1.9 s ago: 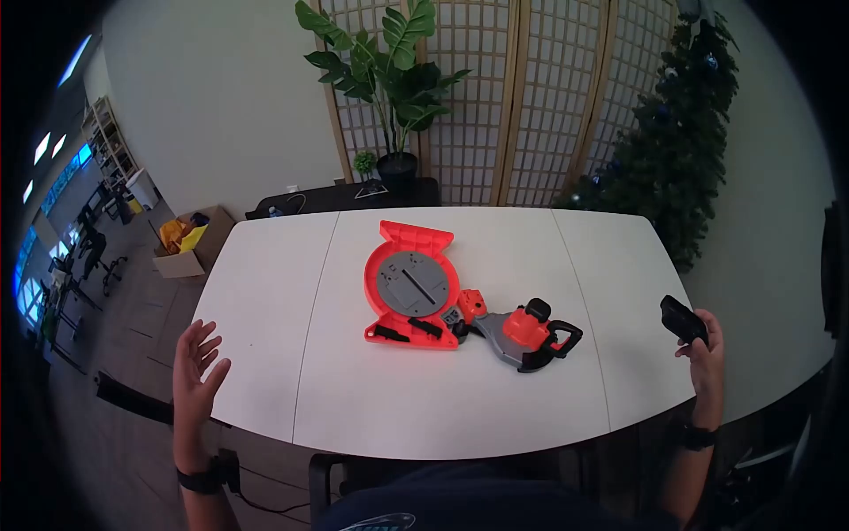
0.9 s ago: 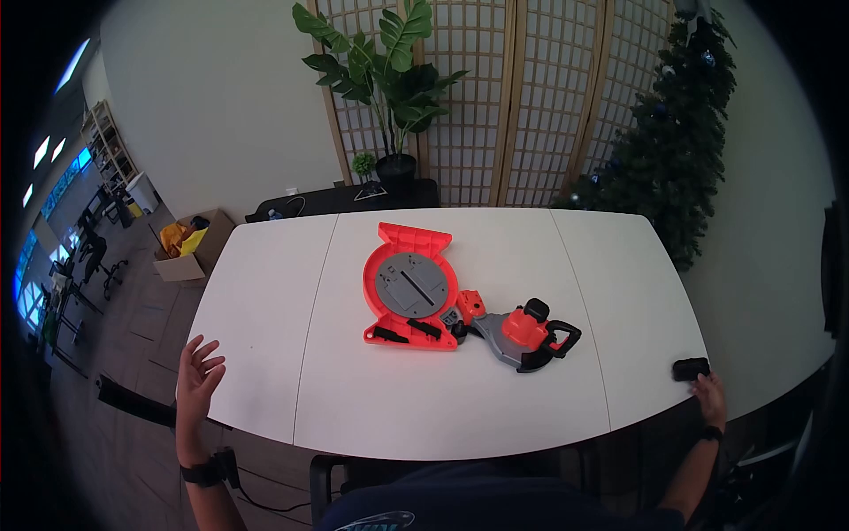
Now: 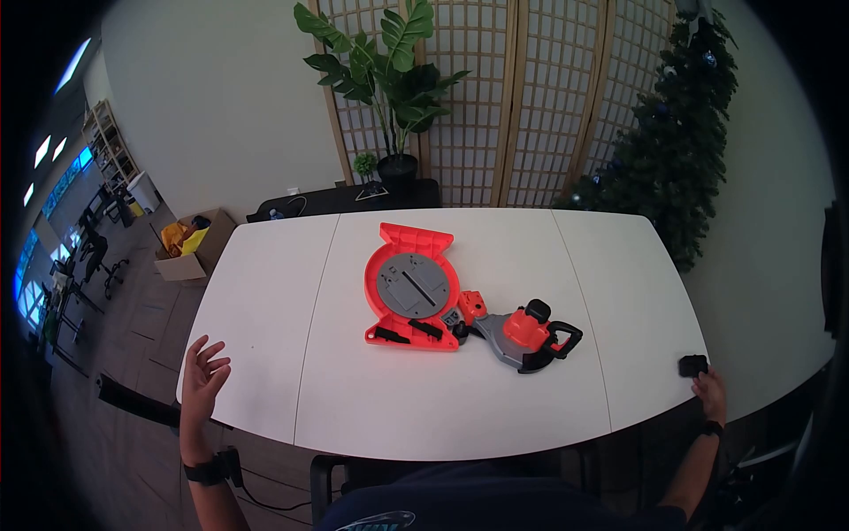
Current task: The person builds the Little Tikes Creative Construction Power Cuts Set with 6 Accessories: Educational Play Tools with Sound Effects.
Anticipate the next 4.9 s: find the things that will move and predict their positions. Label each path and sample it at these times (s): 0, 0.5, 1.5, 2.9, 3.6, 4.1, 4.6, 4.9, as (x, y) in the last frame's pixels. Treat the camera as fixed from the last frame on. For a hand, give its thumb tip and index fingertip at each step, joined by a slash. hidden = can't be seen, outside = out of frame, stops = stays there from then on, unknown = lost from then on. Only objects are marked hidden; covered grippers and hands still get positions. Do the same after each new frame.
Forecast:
red and gray toy saw head with black handle: (523, 335) (523, 335) (523, 335) (531, 291) (525, 281) stops
left hand: (225, 364)/(207, 332) (236, 362)/(220, 327) (350, 309)/(339, 277) (379, 288)/(369, 278) (378, 286)/(371, 284) (379, 288)/(373, 286) (380, 287)/(380, 288) (382, 288)/(383, 286)
right hand: (703, 370)/(706, 363) (703, 337)/(711, 341) (541, 354)/(549, 298) (545, 292)/(549, 260) (534, 281)/(537, 246) (491, 324)/(489, 299) (467, 336)/(459, 325) (474, 327)/(471, 321)

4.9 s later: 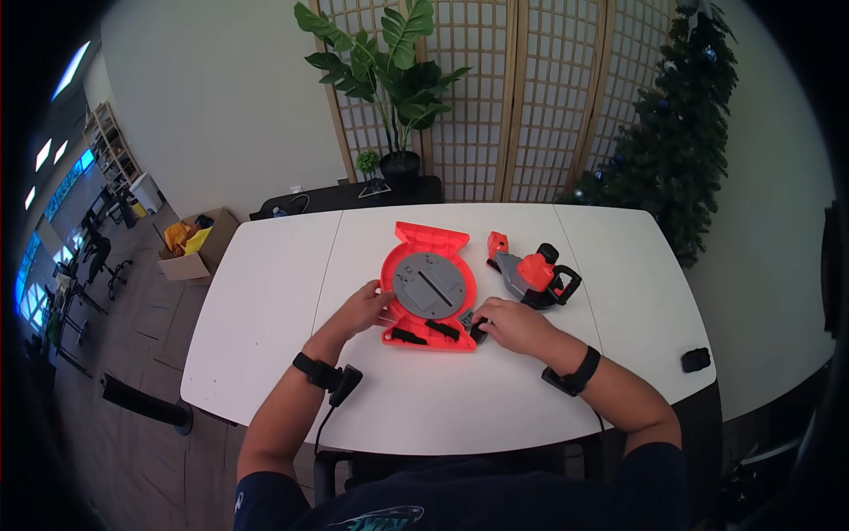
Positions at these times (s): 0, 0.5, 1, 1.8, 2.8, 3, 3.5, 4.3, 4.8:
black plastic knob bolt: (479, 332) (469, 326) (437, 305) (367, 271) (370, 285) stops
flat black plastic fence piece: (443, 329) (450, 332) (450, 332) (457, 332) (470, 325) (504, 318) (542, 334) (564, 327) (568, 328)
flat black plastic fence piece: (409, 337) (419, 343) (419, 343) (419, 343) (419, 343) (419, 343) (422, 350) (398, 319) (394, 312)
left hand: (392, 286)/(392, 284) (430, 301)/(415, 268) (436, 320)/(432, 295) (369, 268)/(359, 262) (375, 281)/(359, 256) (403, 320)/(401, 306) (417, 354)/(424, 342) (410, 323)/(397, 321) (413, 332)/(396, 323)
right hand: (483, 324)/(480, 318) (473, 318)/(479, 308) (453, 319)/(456, 303) (469, 337)/(463, 321) (482, 327)/(479, 319) (510, 320)/(511, 309) (550, 329)/(547, 326) (569, 328)/(574, 317) (492, 350)/(497, 333)

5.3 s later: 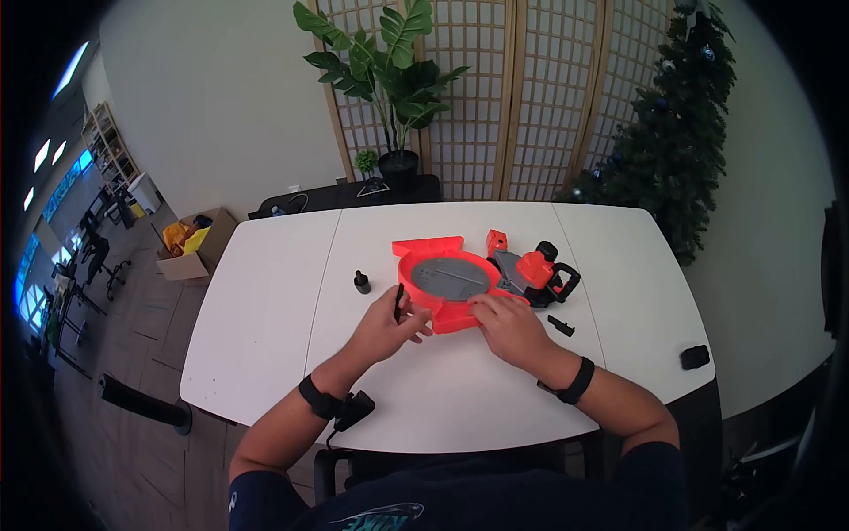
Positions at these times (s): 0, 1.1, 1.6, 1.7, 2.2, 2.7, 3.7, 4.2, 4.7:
round red and gray toy saw base: (448, 279) (462, 304) (457, 317) (456, 318) (449, 321) (445, 329) stops
red and gray toy saw head with black handle: (532, 273) (532, 273) (532, 273) (532, 273) (532, 273) (532, 273) (532, 273) (509, 260) (492, 254)
flat black plastic fence piece: (398, 303) (381, 290) (358, 291) (359, 297) (362, 322) (358, 324) (348, 326) stops
left hand: (428, 313)/(403, 305) (414, 307)/(385, 293) (353, 277)/(353, 294) (354, 284)/(353, 300) (360, 318)/(355, 317) (404, 371)/(391, 295) (402, 367)/(397, 299) (406, 366)/(399, 300) (410, 363)/(402, 298)
right hand: (481, 321)/(474, 310) (535, 278)/(523, 279) (522, 285)/(508, 288) (517, 289)/(506, 290) (497, 327)/(501, 282) (492, 361)/(505, 291) (542, 312)/(541, 272) (551, 273)/(534, 267) (535, 261)/(522, 256)

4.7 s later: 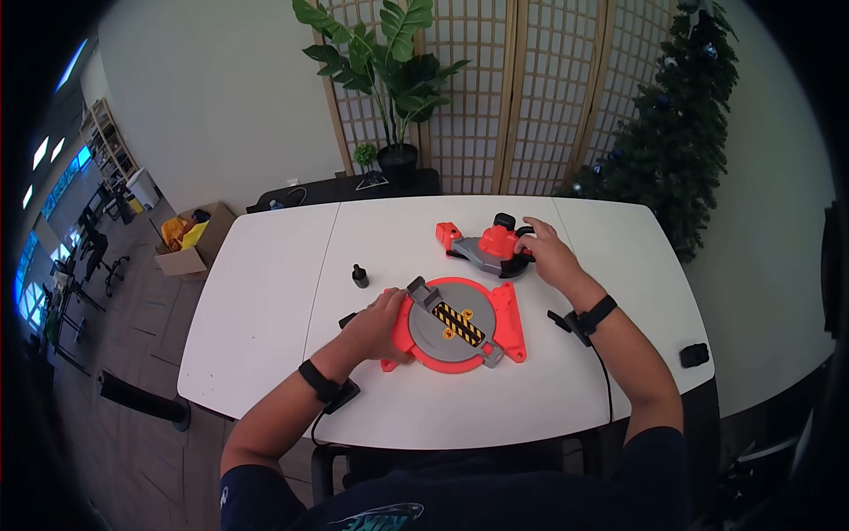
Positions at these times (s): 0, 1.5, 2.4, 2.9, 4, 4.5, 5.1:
left hand: (411, 357)/(403, 290) (440, 298)/(420, 277) (452, 286)/(456, 257) (456, 290)/(460, 255) (428, 349)/(424, 283) stops
right hand: (536, 254)/(524, 249) (523, 340)/(499, 285) (523, 336)/(501, 287) (523, 335)/(502, 288) (510, 343)/(500, 289) (493, 338)/(499, 291) (495, 336)/(499, 290)

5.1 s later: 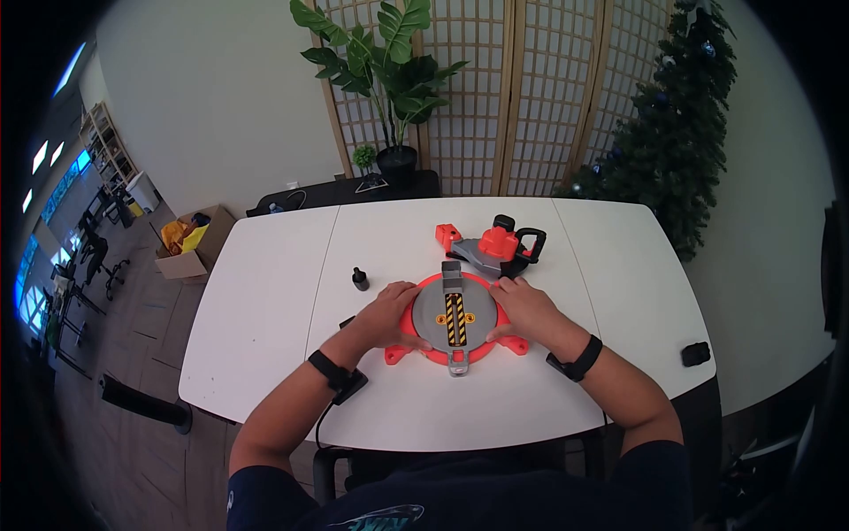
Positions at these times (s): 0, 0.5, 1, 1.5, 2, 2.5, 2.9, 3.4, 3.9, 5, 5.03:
flat black plastic fence piece: hidden hidden hidden (561, 323) (561, 323) (561, 323) (561, 323) (556, 322) (519, 293) (493, 298) (493, 299)
right hand: (492, 338)/(495, 292) (492, 340)/(494, 288) (492, 341)/(495, 287) (538, 314)/(536, 290) (533, 278)/(551, 257) (535, 241)/(541, 236) (538, 263)/(553, 255) (561, 328)/(565, 316) (527, 295)/(520, 289) (507, 295)/(503, 289) (507, 295)/(503, 289)

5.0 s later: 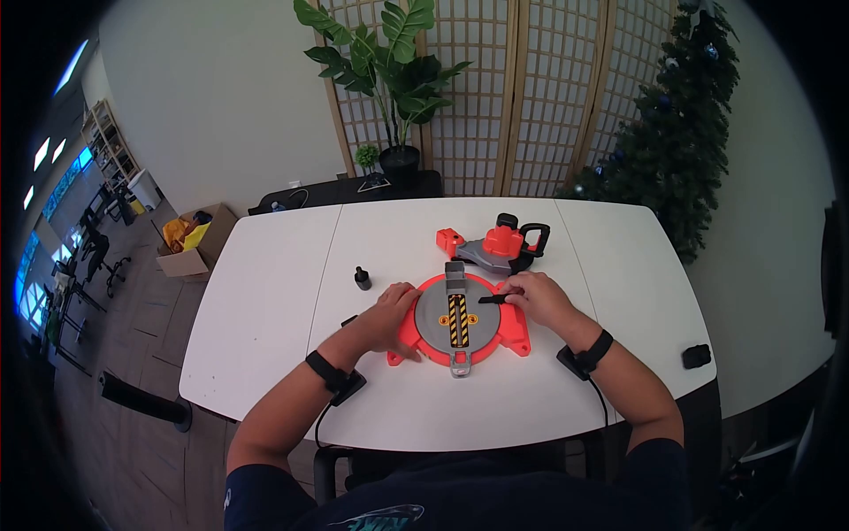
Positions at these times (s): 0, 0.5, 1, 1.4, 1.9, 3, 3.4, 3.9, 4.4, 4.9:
flat black plastic fence piece: (349, 320) (349, 320) (349, 320) (349, 320) (360, 317) (407, 299) (417, 306) (419, 310) stops
left hand: (415, 359)/(420, 289) (418, 359)/(421, 291) (420, 359)/(422, 294) (419, 359)/(408, 287) (361, 318)/(350, 307) (398, 296)/(398, 300) (404, 302)/(405, 301) (408, 311)/(405, 306) stops

